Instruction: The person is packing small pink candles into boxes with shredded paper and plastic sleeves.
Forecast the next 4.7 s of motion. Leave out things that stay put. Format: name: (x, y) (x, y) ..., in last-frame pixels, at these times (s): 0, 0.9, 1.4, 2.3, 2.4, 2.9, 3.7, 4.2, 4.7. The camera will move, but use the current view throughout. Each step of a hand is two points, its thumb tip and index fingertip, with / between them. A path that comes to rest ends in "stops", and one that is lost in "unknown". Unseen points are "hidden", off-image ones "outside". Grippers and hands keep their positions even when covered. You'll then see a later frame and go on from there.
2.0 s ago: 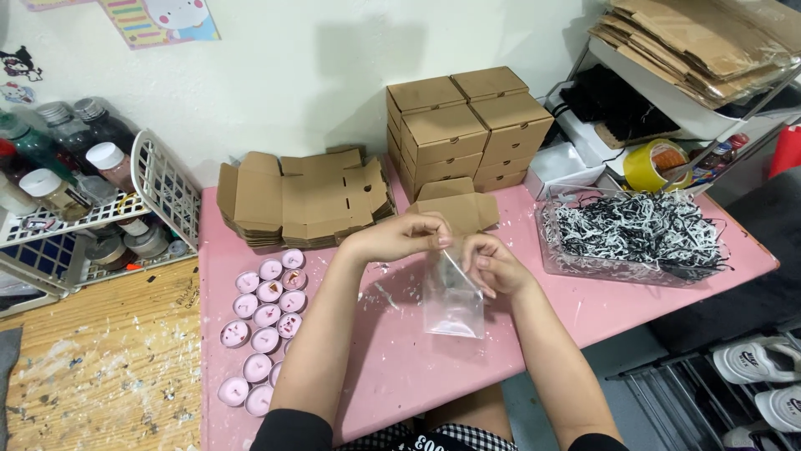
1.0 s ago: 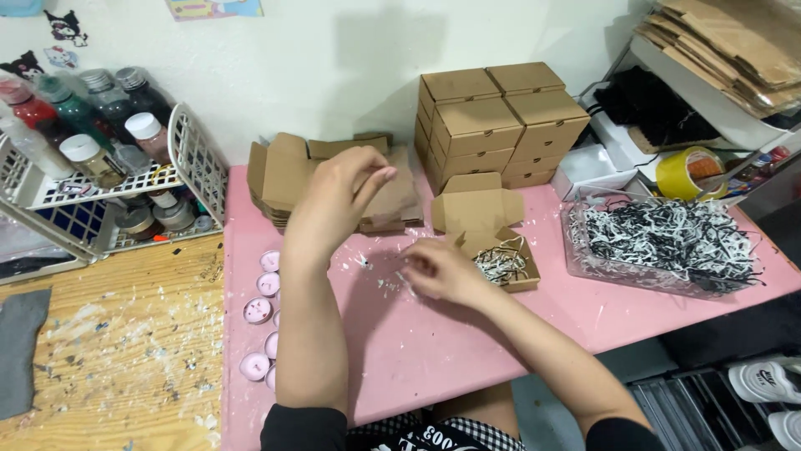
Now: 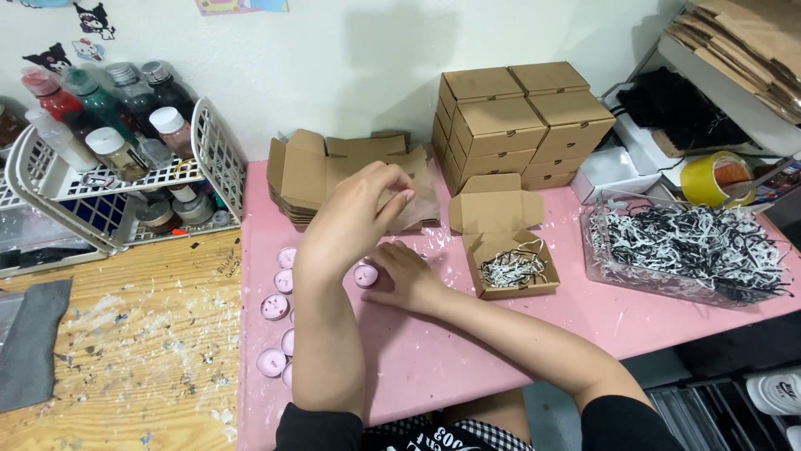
clear plastic sleeve: (416, 194) (451, 242) (465, 237) (509, 217) (512, 221) (503, 253) (504, 258) (527, 246) (528, 222)
pink tealight candle: (365, 274) (471, 201) (472, 225) (525, 226) (529, 229) (514, 258) (511, 262) (533, 249) (534, 224)
small brown cardboard box: (508, 251) (508, 251) (508, 251) (508, 251) (508, 251) (508, 251) (505, 246) (527, 231) (536, 205)
left hand: (408, 194)/(404, 186) (456, 237)/(457, 232) (470, 218)/(467, 214) (494, 215)/(480, 165) (492, 225)/(491, 169) (481, 231)/(478, 230) (475, 259)/(459, 240) (512, 308)/(483, 228) (520, 256)/(514, 176)
right hand: (367, 297)/(368, 257) (481, 213)/(456, 172) (494, 223)/(480, 179) (539, 211)/(538, 203) (541, 212)/(542, 202) (520, 239)/(519, 223) (526, 233)/(523, 231) (559, 221)/(548, 218) (568, 202)/(555, 194)

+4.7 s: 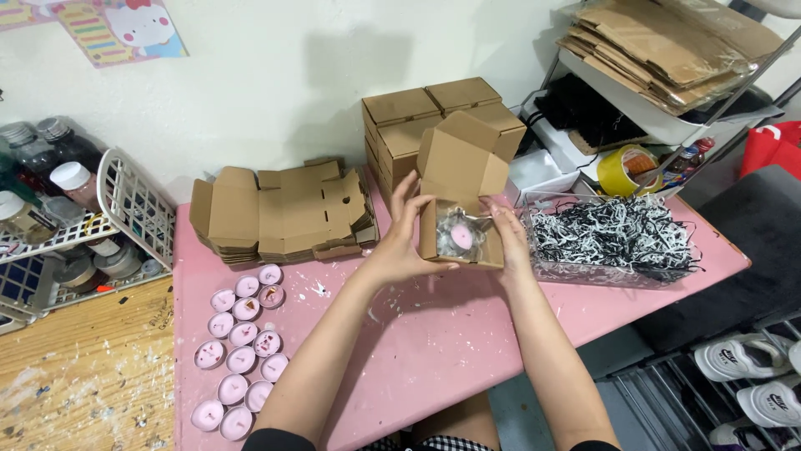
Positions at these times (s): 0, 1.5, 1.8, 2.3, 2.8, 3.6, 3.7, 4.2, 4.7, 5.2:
small brown cardboard box: (462, 218) (441, 234) (438, 235) (438, 235) (449, 212) (419, 83) (417, 83) stops
left hand: (454, 270)/(434, 194) (430, 252)/(404, 212) (421, 236)/(415, 214) (419, 235)/(419, 225) (440, 243)/(426, 197) (402, 109)/(381, 73) (400, 111)/(377, 76) (388, 122)/(363, 98) (409, 161)/(384, 150) (412, 158)/(380, 149)
right hand: (498, 210)/(485, 203) (460, 226)/(459, 209) (452, 243)/(451, 220) (450, 264)/(449, 230) (468, 242)/(469, 209) (469, 214)/(463, 204) (466, 215)/(460, 206) (457, 222)/(463, 198) (505, 138)/(528, 129) (508, 149)/(544, 135)

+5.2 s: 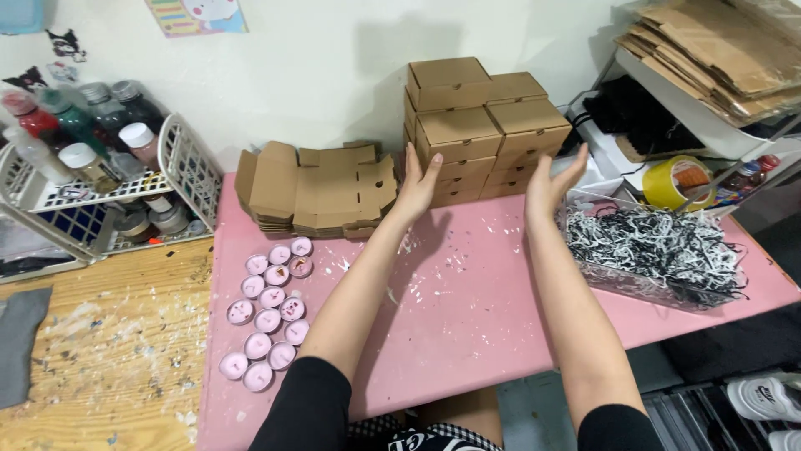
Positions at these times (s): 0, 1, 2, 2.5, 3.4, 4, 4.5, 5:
small brown cardboard box: (322, 185) (322, 185) (316, 181) (317, 173) (416, 243) (421, 250) (400, 224) (387, 227)
left hand: (437, 155)/(407, 143) (309, 248)/(292, 206) (359, 218)/(354, 213) (364, 187)/(354, 190) (413, 289)/(396, 271) (418, 326)/(378, 237) (380, 271)/(376, 242) (375, 265)/(349, 240)
right hand: (540, 155)/(580, 144) (435, 229)/(438, 208) (428, 236)/(428, 221) (406, 262)/(399, 222) (470, 236)/(449, 210) (454, 244)/(432, 202) (461, 224)/(433, 192) (427, 246)/(419, 200)

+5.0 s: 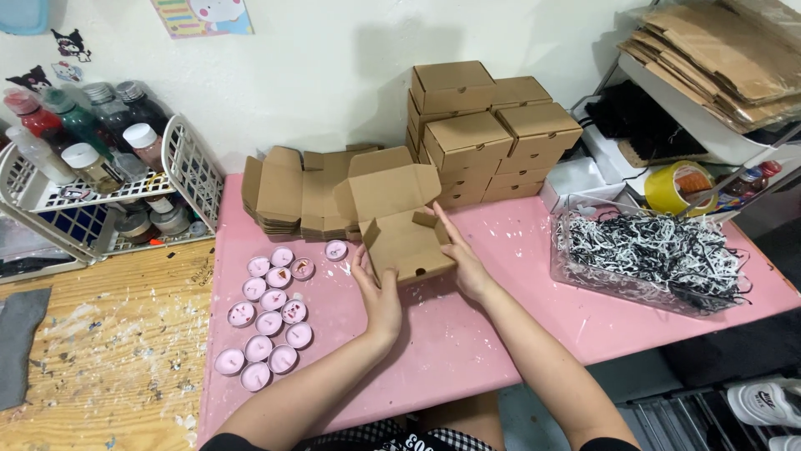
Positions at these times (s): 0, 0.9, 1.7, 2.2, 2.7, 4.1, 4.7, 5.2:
small brown cardboard box: (403, 232) (371, 200) (386, 178) (365, 182) (437, 258) (450, 249) (450, 258) (450, 262)
left hand: (391, 270)/(365, 245) (363, 244)/(340, 229) (380, 214)/(355, 197) (359, 233)/(331, 211) (404, 268)/(405, 249) (436, 278)/(406, 239) (443, 278)/(411, 242) (435, 268)/(389, 236)
right hand: (443, 252)/(435, 205) (453, 191)/(489, 156) (547, 134)/(569, 132) (510, 178)/(534, 160) (440, 251)/(431, 247) (474, 232)/(475, 218) (467, 246)/(467, 224) (505, 229)/(490, 221)

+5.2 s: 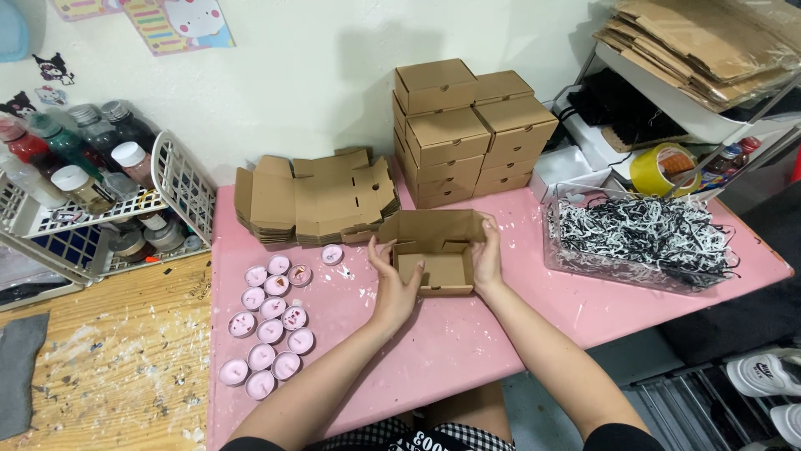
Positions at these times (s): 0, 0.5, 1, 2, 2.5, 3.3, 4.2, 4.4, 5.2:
small brown cardboard box: (434, 257) (446, 238) (448, 238) (454, 247) stops
bunch of black and white shredded paper: hidden hidden hidden hidden (586, 224) (481, 178) (434, 202) (452, 211) (451, 266)
left hand: (420, 264)/(372, 235) (437, 251)/(393, 217) (423, 245)/(400, 222) (573, 226)/(586, 195) (572, 211)/(578, 213) (460, 179)/(475, 162) (415, 200)/(431, 181) (436, 208)/(455, 192) (438, 242)/(439, 226)
right hand: (487, 221)/(473, 214) (505, 207)/(486, 199) (505, 204)/(492, 198) (589, 228)/(584, 209) (592, 238)/(596, 221) (599, 234)/(602, 213) (626, 228)/(657, 186) (545, 255)/(566, 183) (468, 253)/(461, 241)

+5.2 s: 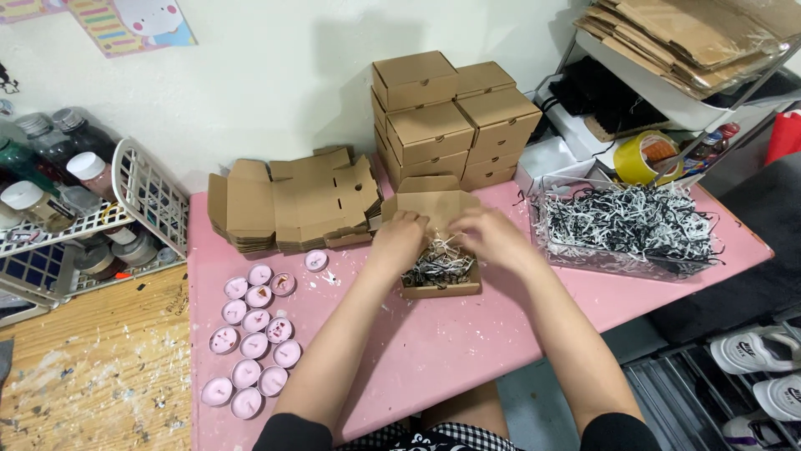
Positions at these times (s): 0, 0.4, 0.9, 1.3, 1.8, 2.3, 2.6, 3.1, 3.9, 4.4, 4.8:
left hand: (423, 239)/(425, 223) (436, 256)/(431, 253) (426, 250)/(431, 245) (424, 249)/(426, 242) (423, 248)/(424, 241) (420, 247)/(422, 240) (422, 249)/(424, 237) (422, 248)/(428, 234) (426, 267)/(440, 256) (401, 258)/(391, 250) (409, 253)/(391, 253)
right hand: (455, 249)/(448, 237) (494, 202)/(502, 180) (499, 208)/(511, 183) (504, 205)/(502, 189) (482, 206)/(485, 198) (481, 206)/(490, 181) (480, 203)/(483, 197) (495, 213)/(501, 205) (456, 271)/(457, 262) (459, 261)/(471, 238) (533, 161)/(542, 151)

